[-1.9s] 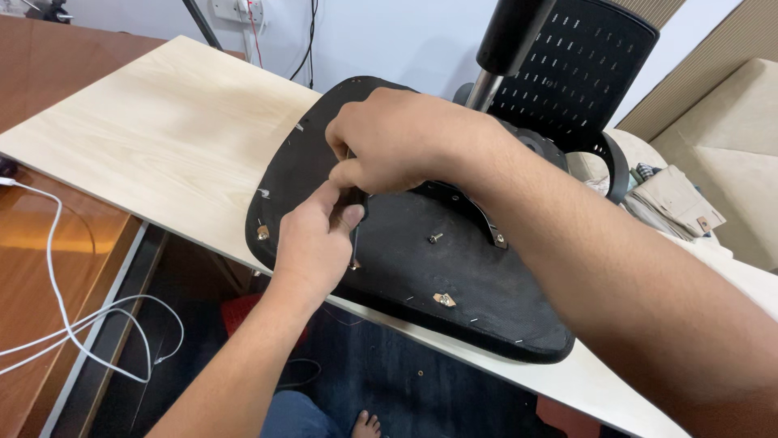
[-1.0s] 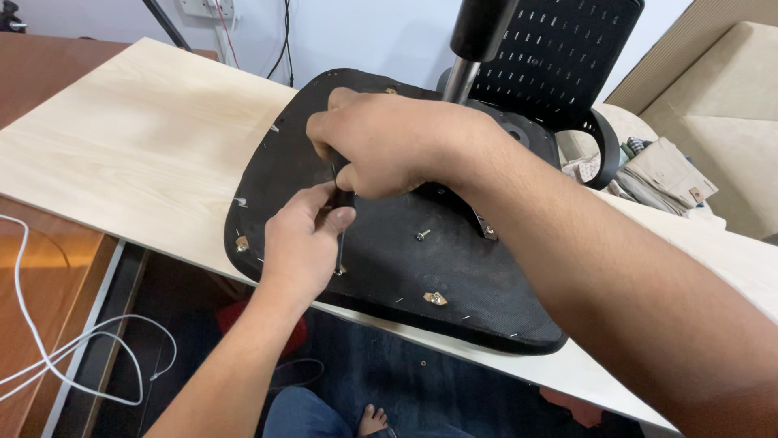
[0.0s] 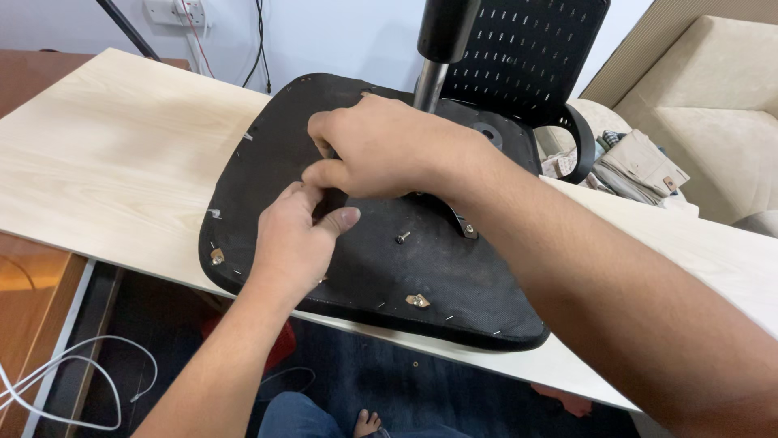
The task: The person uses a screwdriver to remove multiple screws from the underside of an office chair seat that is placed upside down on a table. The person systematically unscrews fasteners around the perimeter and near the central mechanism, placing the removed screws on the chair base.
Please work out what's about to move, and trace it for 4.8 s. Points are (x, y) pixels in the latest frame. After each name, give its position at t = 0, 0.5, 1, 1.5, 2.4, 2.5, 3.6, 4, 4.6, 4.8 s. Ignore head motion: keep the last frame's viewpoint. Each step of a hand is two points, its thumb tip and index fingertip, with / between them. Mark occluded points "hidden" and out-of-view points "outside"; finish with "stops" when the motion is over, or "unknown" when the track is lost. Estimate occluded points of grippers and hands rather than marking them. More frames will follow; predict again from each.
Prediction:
black-handled screwdriver: (329, 203) (329, 203) (326, 213) (313, 218) (322, 208) (324, 205) (315, 203) (310, 200) (315, 204) (326, 197)
left hand: (354, 210)/(339, 194) (354, 215)/(333, 203) (330, 218)/(329, 207) (321, 258)/(327, 252) (329, 260)/(327, 254) (330, 256)/(327, 252) (321, 245)/(315, 246) (320, 244)/(318, 241) (330, 253)/(327, 252) (337, 257)/(333, 253)
right hand: (324, 175)/(346, 158) (323, 177)/(347, 168) (312, 176)/(327, 166) (298, 187)/(301, 161) (292, 172)/(318, 155) (294, 168)/(320, 148) unknown

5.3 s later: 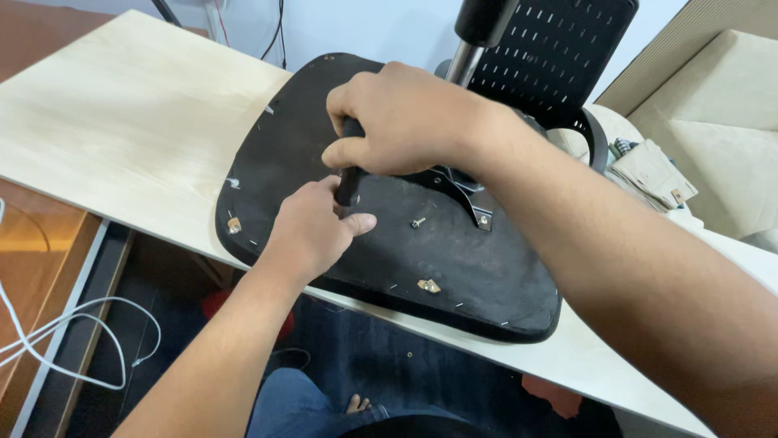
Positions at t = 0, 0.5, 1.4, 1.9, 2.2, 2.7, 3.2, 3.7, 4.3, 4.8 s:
black-handled screwdriver: (349, 186) (342, 186) (338, 183) (334, 180) (330, 175) (340, 180) (336, 187) (343, 184) (339, 178) (332, 174)
left hand: (367, 222)/(348, 211) (368, 206)/(355, 196) (353, 232)/(351, 229) (349, 231)/(348, 227) (346, 229)/(345, 224) (353, 237)/(350, 228) (356, 217)/(336, 210) (358, 210)/(340, 187) (367, 197)/(346, 179) (358, 187)/(336, 168)
right hand: (342, 162)/(366, 143) (342, 169)/(361, 148) (335, 154)/(336, 127) (332, 148)/(330, 123) (320, 146)/(317, 124) (330, 140)/(348, 120) (318, 147)/(336, 119) (321, 138)/(349, 127) (332, 159)/(361, 144) (317, 133)/(332, 126)

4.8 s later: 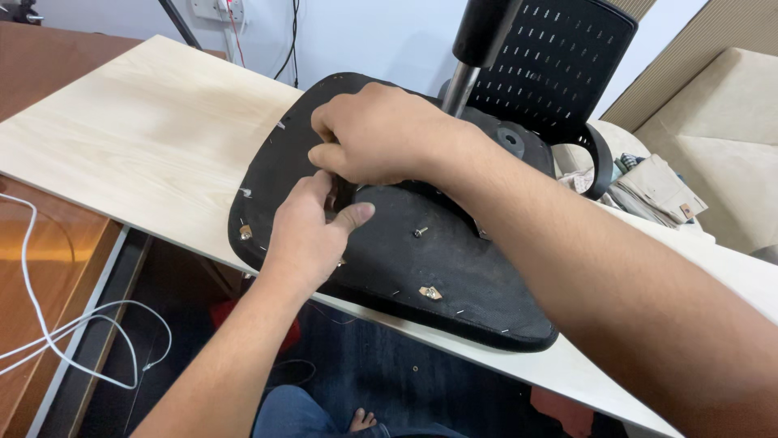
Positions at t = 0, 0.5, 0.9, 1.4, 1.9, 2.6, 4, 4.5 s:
left hand: (366, 207)/(346, 189) (350, 202)/(337, 186) (348, 206)/(337, 183) (361, 209)/(350, 198) (372, 212)/(360, 196) (364, 219)/(353, 207) (364, 219)/(356, 200) (360, 220)/(352, 211)
right hand: (328, 157)/(342, 151) (334, 175)/(340, 163) (352, 188)/(335, 166) (350, 199)/(344, 172) (341, 192)/(369, 167) (361, 217)/(344, 174) (359, 212)/(350, 187) (363, 209)/(340, 173)

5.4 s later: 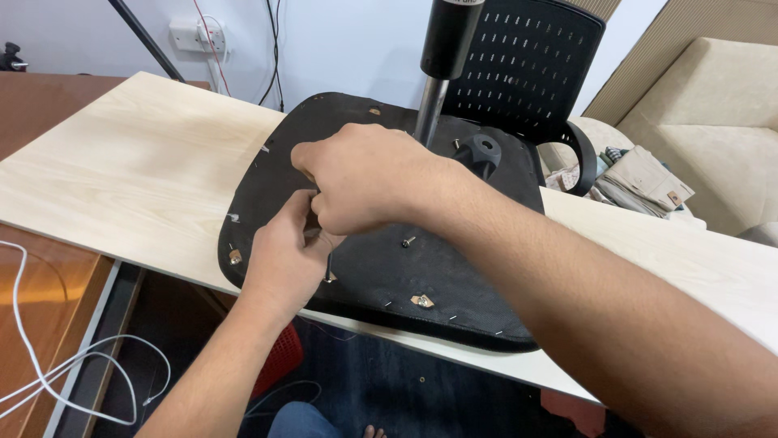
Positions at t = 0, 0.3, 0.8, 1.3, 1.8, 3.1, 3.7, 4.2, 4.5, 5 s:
black-handled screwdriver: (320, 225) (323, 226) (327, 224) (330, 222) (328, 221) (337, 217) (328, 217) (320, 224) (323, 237) (321, 233)
left hand: (352, 224)/(333, 211) (346, 231)/(337, 213) (355, 233)/(347, 218) (354, 236)/(338, 223) (355, 228)/(344, 213) (342, 233)/(338, 224) (344, 227)/(335, 207) (345, 227)/(334, 218) (354, 235)/(345, 225) (353, 237)/(340, 222)
right hand: (344, 206)/(328, 182) (324, 210)/(330, 189) (321, 201)/(339, 181) (313, 196)/(339, 183) (320, 190)/(334, 180) (344, 205)/(325, 186) (324, 202)/(313, 181) (325, 215)/(312, 190) (338, 208)/(344, 197) (334, 216)/(335, 195)

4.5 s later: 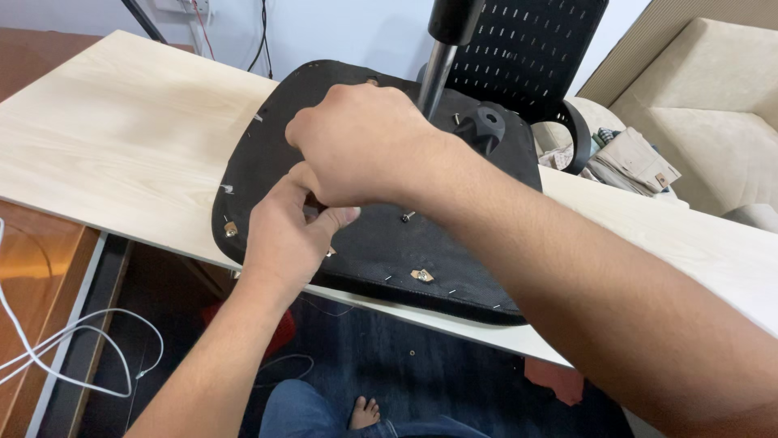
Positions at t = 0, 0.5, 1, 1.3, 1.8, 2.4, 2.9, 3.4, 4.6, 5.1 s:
black-handled screwdriver: (319, 204) (317, 200) (321, 194) (315, 207) (319, 205) (322, 193) (312, 187) (321, 180) (503, 240) (422, 224)
left hand: (351, 203)/(341, 193) (350, 205)/(335, 190) (347, 207)/(335, 190) (345, 206)/(331, 195) (337, 206)/(329, 192) (341, 202)/(338, 182) (332, 218)/(329, 206) (334, 221)/(335, 205) (331, 248)/(326, 241) (323, 251)/(324, 253)
right hand: (335, 174)/(341, 163) (332, 182)/(331, 160) (337, 193)/(329, 162) (313, 178)/(324, 162) (305, 169)/(315, 152) (304, 167)/(314, 133) (301, 193)/(288, 154) (305, 189)/(303, 147) (513, 164)/(520, 169) (403, 229)/(410, 215)

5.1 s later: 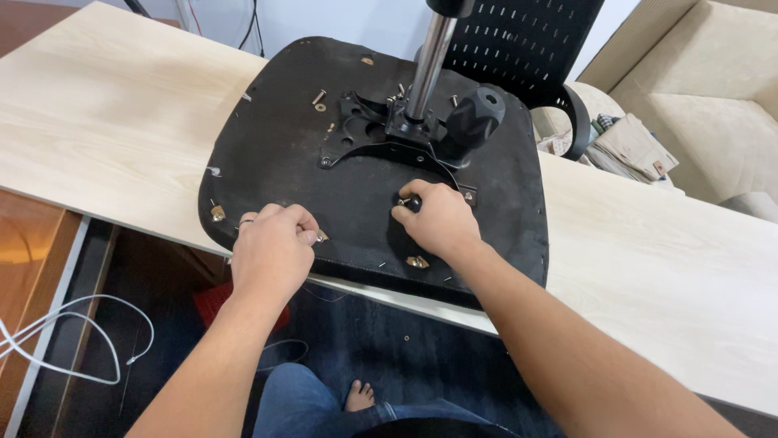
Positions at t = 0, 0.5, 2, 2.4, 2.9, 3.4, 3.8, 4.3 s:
black-handled screwdriver: (415, 207) (415, 220) (473, 279) (446, 244) (367, 263) (368, 266) (372, 271) (378, 269)
black office chair seat with gas lift: (379, 174) (381, 173) (338, 185) (353, 195) stops
small metal screw: (404, 201) hidden (439, 241) (425, 233) hidden hidden hidden hidden
left hand: (312, 233)/(313, 236) (254, 192)/(214, 170) (258, 270)/(194, 264) (284, 267)/(246, 211) (322, 206)/(334, 196) (329, 216)/(332, 204) (329, 215)/(331, 204) (322, 223)/(330, 205)
right hand: (395, 211)/(403, 197) (404, 224)/(411, 214) (440, 255)/(440, 255) (424, 237)/(433, 231) (328, 196)/(332, 198) (329, 199)/(334, 200) stops

